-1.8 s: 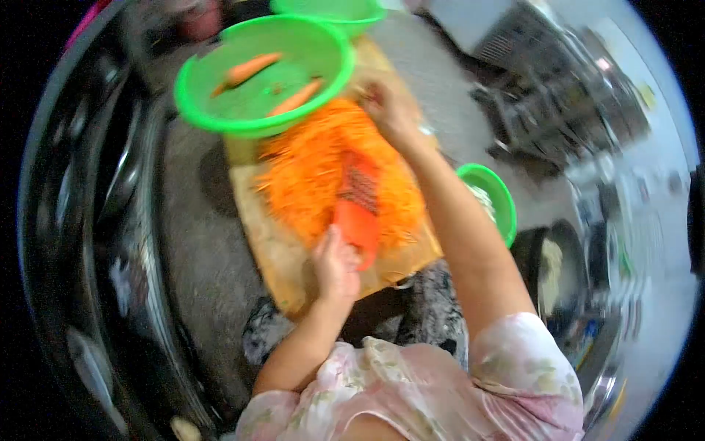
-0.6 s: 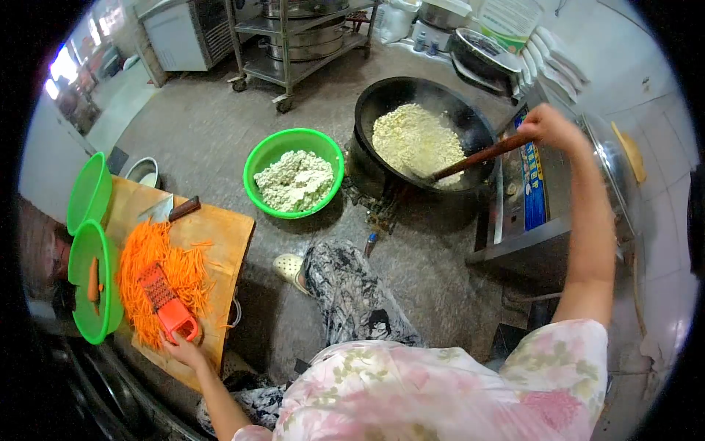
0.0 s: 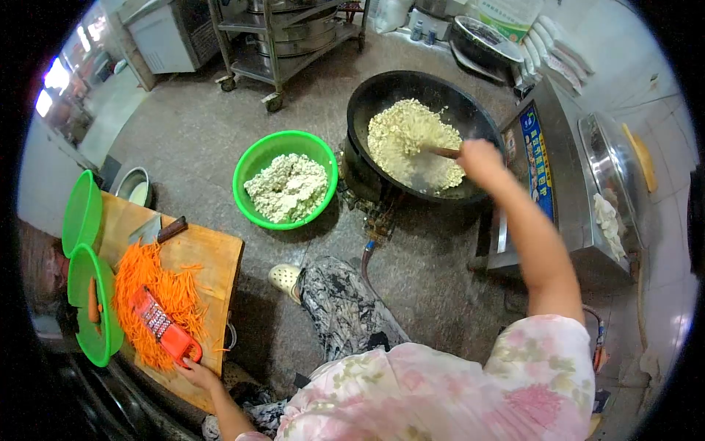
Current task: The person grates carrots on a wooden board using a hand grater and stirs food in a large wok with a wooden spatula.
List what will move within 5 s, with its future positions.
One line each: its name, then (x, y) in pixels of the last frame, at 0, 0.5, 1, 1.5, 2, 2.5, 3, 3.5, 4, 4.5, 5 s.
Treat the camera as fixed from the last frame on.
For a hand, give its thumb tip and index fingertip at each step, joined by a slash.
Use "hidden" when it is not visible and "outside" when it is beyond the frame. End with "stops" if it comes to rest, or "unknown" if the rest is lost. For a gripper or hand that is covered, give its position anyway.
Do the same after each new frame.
wooden-handled spatula: (441, 152) (437, 181) (465, 199) (458, 195) (481, 187) (438, 157) (418, 176) (447, 181) (482, 190) (421, 155) (413, 166)
right hand: (461, 164)/(468, 157) (443, 209)/(446, 213) (458, 280)/(467, 273) (475, 228)/(474, 230) (538, 157)/(540, 161) (481, 147)/(482, 143) (425, 200)/(424, 205) (469, 249)/(476, 238) (546, 168)/(549, 175) (448, 167)/(452, 172) (409, 204)/(410, 205)

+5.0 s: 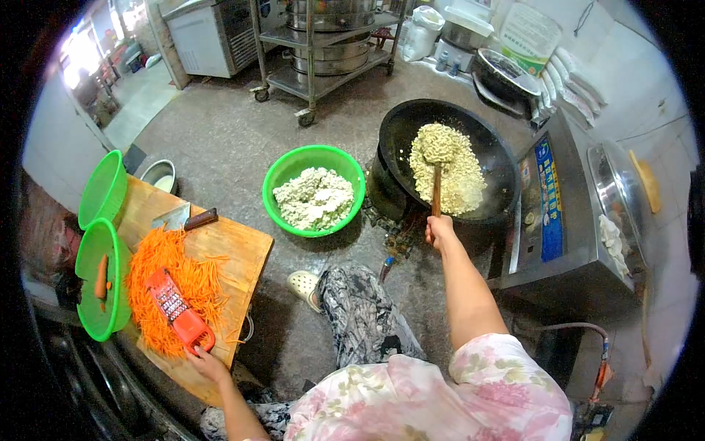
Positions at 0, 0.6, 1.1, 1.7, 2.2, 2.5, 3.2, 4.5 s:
wooden-handled spatula: (436, 185) (490, 205) (495, 207) (504, 189) (460, 200) (456, 212) (499, 212) (499, 220)
right hand: (430, 219)/(431, 221) (481, 248)/(491, 234) (539, 238)/(539, 234) (534, 159)/(540, 159) (459, 230)/(462, 223) (444, 252)/(444, 250) (485, 246)/(489, 246) (524, 269)/(519, 266)

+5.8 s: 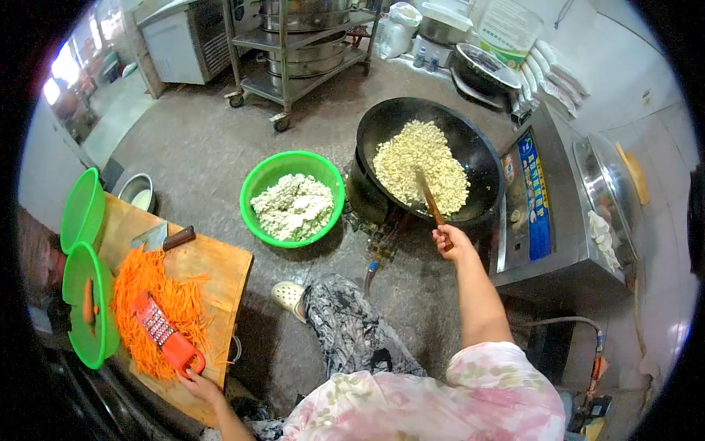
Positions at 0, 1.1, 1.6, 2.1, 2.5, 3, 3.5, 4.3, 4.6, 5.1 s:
orange hand grater: (167, 335) (167, 334) (168, 333) (162, 336) (111, 346) (97, 368) (111, 342) (170, 321) stops
wooden-handled spatula: (431, 202) (490, 229) (456, 215) (422, 227) (377, 272) (377, 272) (377, 272) (377, 272) (377, 272) hidden
pile of shredded carrot: (156, 309) (156, 309) (156, 309) (156, 309) (156, 309) (149, 324) (139, 325) stops
left hand: (185, 370)/(175, 368) (185, 369)/(175, 366) (186, 369)/(177, 365) (164, 380)/(166, 377) (126, 397)/(126, 393) (117, 406)/(113, 400) (123, 395)/(121, 389) (155, 362)/(146, 357) (145, 365)/(140, 361) (97, 338)/(105, 336)
right hand: (440, 226)/(438, 231) (529, 287)/(530, 263) (488, 265)/(491, 254) (435, 249)/(439, 229) (217, 302)/(215, 278) (149, 306)/(151, 286) (172, 291)/(172, 277) (191, 303)/(186, 288) stops

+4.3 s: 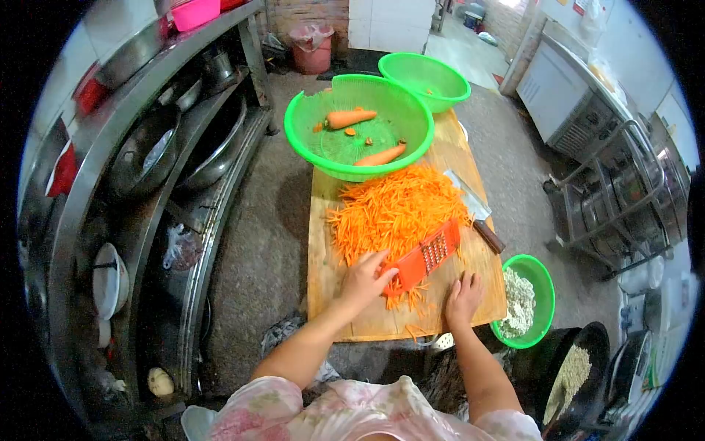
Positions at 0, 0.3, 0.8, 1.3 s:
green colander with broken rim: (359, 127) (359, 127) (359, 126) (345, 113)
left hand: (393, 270)/(387, 252) (379, 254)/(373, 240) (351, 157)/(350, 163) (320, 140)/(318, 141)

